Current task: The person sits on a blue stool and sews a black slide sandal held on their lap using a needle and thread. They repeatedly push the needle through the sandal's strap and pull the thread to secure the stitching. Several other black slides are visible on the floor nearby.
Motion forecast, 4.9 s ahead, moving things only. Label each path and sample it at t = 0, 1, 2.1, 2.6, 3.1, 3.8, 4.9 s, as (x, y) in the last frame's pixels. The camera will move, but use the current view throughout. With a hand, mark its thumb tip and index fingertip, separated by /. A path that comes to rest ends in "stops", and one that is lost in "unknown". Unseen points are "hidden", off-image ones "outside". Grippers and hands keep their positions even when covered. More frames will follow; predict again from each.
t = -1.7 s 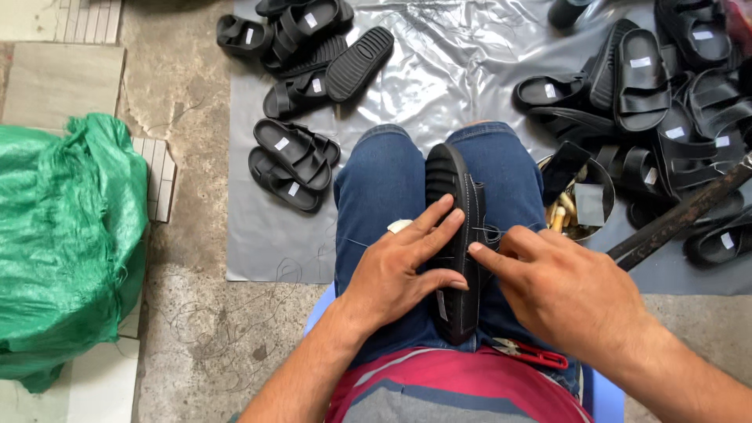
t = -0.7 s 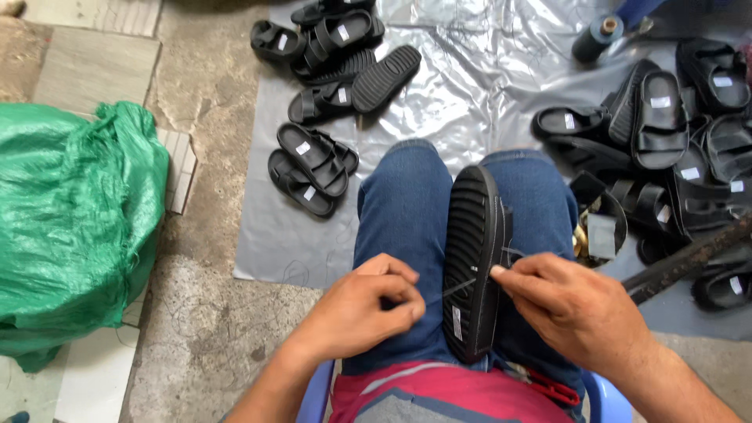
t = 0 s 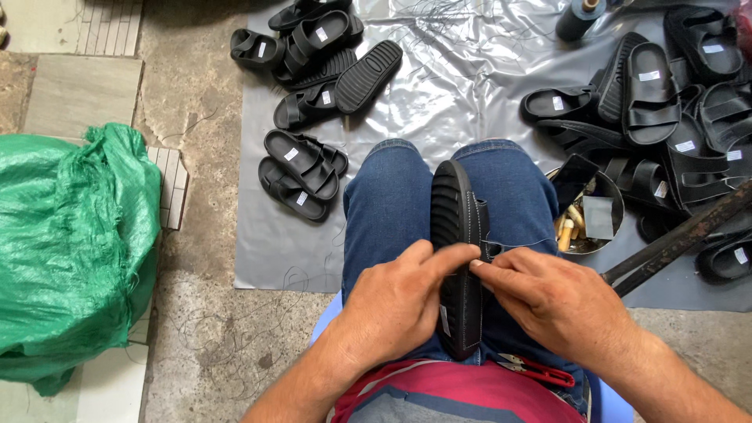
wooden-handled sewing awl: hidden (496, 297) (498, 278) (513, 282) hidden hidden hidden
thin sewing thread: (498, 246) (472, 280) (463, 269) (467, 266) (425, 272) (492, 249) (453, 273)
left hand: (433, 286)/(473, 250) (463, 301)/(463, 292) (414, 293)/(435, 306) (448, 294)/(451, 250) (334, 234)/(329, 228) (456, 289)/(454, 232) (452, 288)/(447, 253)
right hand: (496, 292)/(476, 267) (485, 295)/(493, 286) (493, 277)/(491, 266) (485, 274)/(484, 268) (517, 283)/(483, 248) (514, 279)/(473, 259) (499, 284)/(482, 263)

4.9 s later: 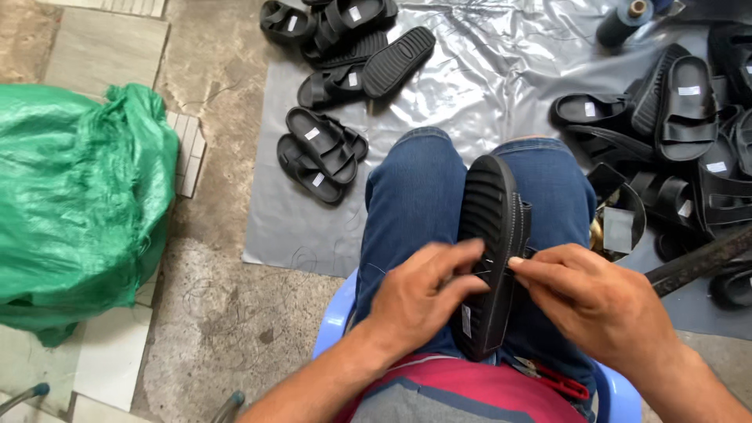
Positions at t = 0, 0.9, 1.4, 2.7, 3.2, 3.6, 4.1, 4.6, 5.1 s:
wooden-handled sewing awl: hidden hidden hidden (608, 250) (545, 281) (551, 285) hidden hidden hidden
thin sewing thread: (482, 269) (518, 271) (539, 271) (517, 276) (479, 289) (499, 267) (451, 272) hidden hidden
left hand: (482, 283)/(480, 248) (463, 286)/(486, 271) (516, 291)/(518, 252) (469, 306)/(476, 296) (397, 418)/outside (452, 286)/(488, 250) (399, 232)/(395, 198) (481, 289)/(488, 226) (483, 291)/(490, 227)
right hand: (528, 285)/(514, 262) (523, 296)/(503, 267) (605, 303)/(560, 256) (590, 265)/(595, 264) (512, 270)/(511, 262) (518, 272)/(518, 267) (546, 290)/(509, 259) stops

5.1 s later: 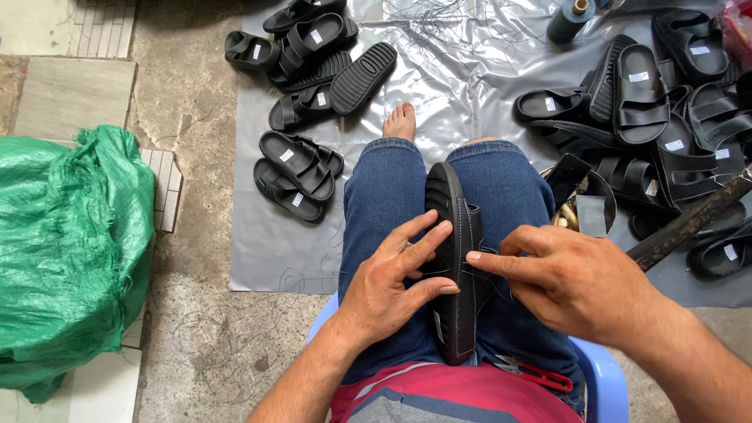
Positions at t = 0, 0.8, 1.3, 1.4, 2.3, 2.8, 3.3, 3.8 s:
wooden-handled sewing awl: hidden hidden hidden hidden (569, 276) (512, 290) (495, 276) (513, 270)
thin sewing thread: hidden hidden (447, 269) (454, 268) (510, 262) (473, 271) (472, 277) (443, 263)
left hand: (451, 291)/(448, 228) (459, 286)/(443, 217) (437, 302)/(440, 299) (442, 276)/(452, 270) (477, 267)/(483, 260) (460, 302)/(463, 290) (423, 280)/(429, 243) (446, 322)/(437, 247)
right hand: (510, 280)/(470, 259) (487, 270)/(473, 253) (497, 280)/(473, 257) (494, 283)/(472, 259) (538, 306)/(520, 215) (487, 293)/(489, 288) (496, 276)/(489, 265) (482, 268)/(481, 265)

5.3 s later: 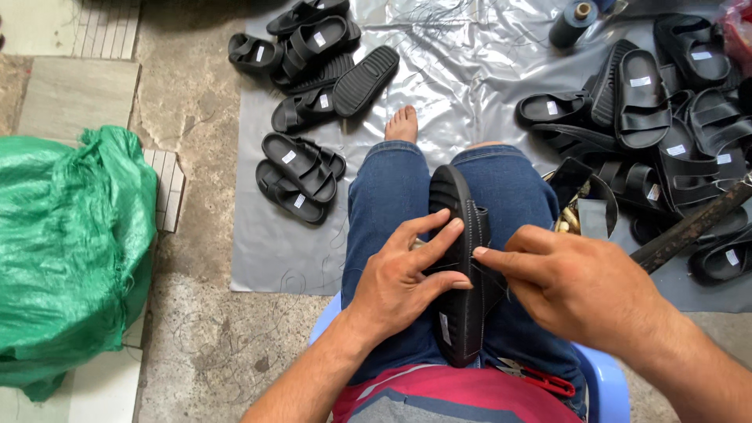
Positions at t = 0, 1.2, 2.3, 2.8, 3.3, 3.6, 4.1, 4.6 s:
wooden-handled sewing awl: hidden hidden (524, 276) (510, 268) (496, 261) (511, 258) hidden hidden
thin sewing thread: hidden (448, 264) (478, 267) (480, 283) (470, 274) (470, 268) (470, 260) (362, 247)
left hand: (464, 284)/(459, 225) (452, 297)/(460, 293) (457, 268)/(460, 267) (452, 295)/(455, 290) (420, 286)/(430, 272) (415, 322)/(426, 324) (395, 261)/(402, 263) (454, 279)/(452, 217)
right hand: (511, 278)/(478, 257) (501, 280)/(477, 257) (493, 277)/(496, 295) (537, 290)/(534, 289) (498, 262)/(495, 251) (480, 251)/(477, 240) (502, 292)/(488, 238) (513, 267)/(472, 247)

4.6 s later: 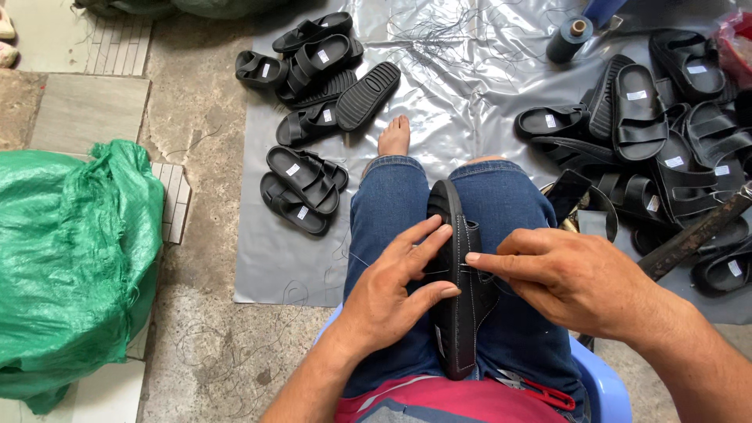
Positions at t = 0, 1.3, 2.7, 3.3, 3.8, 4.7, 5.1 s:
thin sewing thread: (362, 260) (432, 279) (466, 266) (477, 275) (438, 266) hidden hidden
left hand: (452, 292)/(448, 231) (397, 307)/(401, 305) (455, 294)/(458, 284) (419, 284)/(429, 256) (451, 312)/(436, 241) (446, 282)/(446, 228) (455, 277)/(450, 214)
right hand: (509, 279)/(469, 260) (490, 278)/(469, 258) (473, 284)/(476, 259) (513, 276)/(499, 230) (477, 255)/(475, 249) (511, 269)/(466, 253) (508, 280)/(476, 248)

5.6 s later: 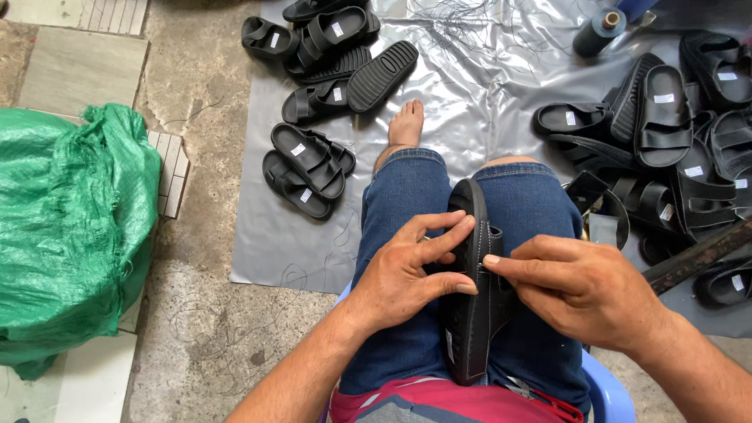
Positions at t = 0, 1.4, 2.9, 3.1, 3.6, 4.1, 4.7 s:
wooden-handled sewing awl: hidden hidden (513, 271) (531, 262) (547, 282) (510, 257) hidden
thin sewing thread: hidden hidden (491, 283) (466, 300) (466, 280) (466, 262) (466, 262)
left hand: (470, 288)/(474, 226) (453, 283)/(504, 246) (440, 286)/(449, 258) (448, 353)/(463, 369) (454, 280)/(478, 243) (449, 271)/(456, 221) (481, 279)/(480, 219)
right hand: (517, 280)/(488, 265) (532, 300)/(494, 260) (519, 279)/(516, 265) (499, 259)/(497, 254) (517, 277)/(500, 262) (540, 269)/(490, 253) (526, 265)/(494, 246)

